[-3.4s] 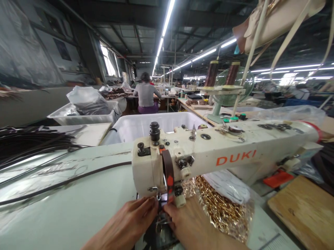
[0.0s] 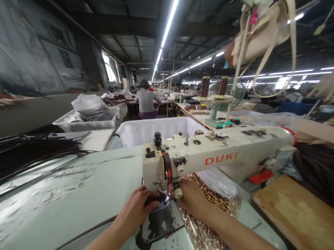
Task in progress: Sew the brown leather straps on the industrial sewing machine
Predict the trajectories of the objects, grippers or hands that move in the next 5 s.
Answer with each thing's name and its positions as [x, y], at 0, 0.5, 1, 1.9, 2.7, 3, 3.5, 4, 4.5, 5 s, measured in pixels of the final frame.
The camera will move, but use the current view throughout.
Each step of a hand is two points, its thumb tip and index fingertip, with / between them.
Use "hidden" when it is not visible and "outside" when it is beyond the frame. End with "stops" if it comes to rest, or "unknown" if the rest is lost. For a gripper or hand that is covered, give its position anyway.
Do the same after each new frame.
long dark brown leather strap: [89, 231] [85, 233] [74, 231] [76, 233] [40, 231] [38, 229] [42, 243] [46, 240] [34, 235] [38, 240]
left hand: [157, 201]/[159, 197] [156, 201]/[156, 198] [155, 199]/[158, 197] [155, 197]/[159, 194] [156, 242]/[166, 223] [165, 246]/[167, 213] [160, 206]/[158, 211] [154, 205]/[155, 210] outside/[168, 216] outside/[168, 223]
right hand: [176, 194]/[176, 194] [178, 192]/[176, 194] [178, 193]/[177, 198] [173, 195]/[176, 199] [167, 195]/[172, 193] [172, 203]/[176, 198] [170, 204]/[165, 196] [167, 202]/[164, 198] [177, 225]/[169, 225] [179, 223]/[169, 222]

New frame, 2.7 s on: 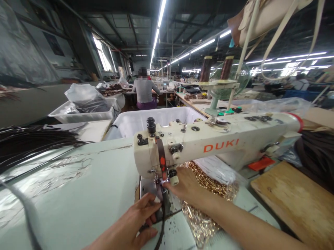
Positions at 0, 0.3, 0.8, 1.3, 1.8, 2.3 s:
long dark brown leather strap: [30, 219] [26, 218] [34, 229] [39, 227] [23, 223] [27, 228]
left hand: [153, 225]/[163, 208] [161, 229]/[164, 199] [157, 193]/[155, 197] [151, 192]/[152, 196] [163, 235]/[164, 202] [164, 243]/[163, 209]
right hand: [164, 182]/[169, 180] [168, 190]/[173, 185] [167, 191]/[162, 183] [164, 189]/[161, 185] [173, 210]/[166, 210] [176, 208]/[165, 207]

